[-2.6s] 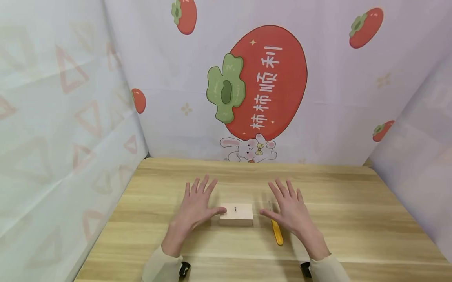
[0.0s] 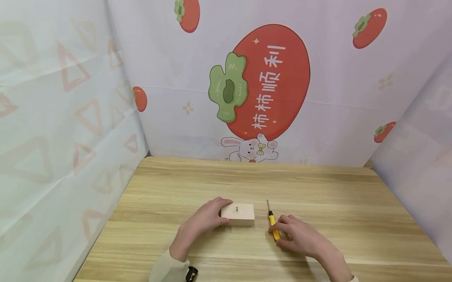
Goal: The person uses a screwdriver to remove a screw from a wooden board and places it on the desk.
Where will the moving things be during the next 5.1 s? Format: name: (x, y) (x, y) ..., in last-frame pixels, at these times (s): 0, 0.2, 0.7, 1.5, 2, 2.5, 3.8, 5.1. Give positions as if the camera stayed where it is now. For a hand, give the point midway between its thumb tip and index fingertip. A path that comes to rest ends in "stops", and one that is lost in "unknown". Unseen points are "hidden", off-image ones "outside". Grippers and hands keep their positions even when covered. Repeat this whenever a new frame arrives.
yellow-handled screwdriver: (273, 222) (272, 222) (272, 218) (269, 203) (254, 199) (243, 195) (238, 195) (238, 194)
right hand: (273, 239) (272, 239) (275, 232) (271, 205) (255, 197) (242, 193) (234, 191) (237, 188)

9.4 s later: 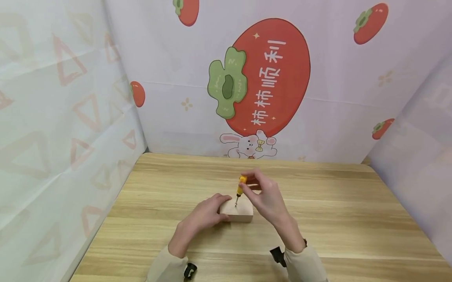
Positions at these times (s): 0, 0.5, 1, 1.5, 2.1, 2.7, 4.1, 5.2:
right hand: (240, 182) (237, 186) (236, 185) (236, 183) (236, 181) (231, 186) stops

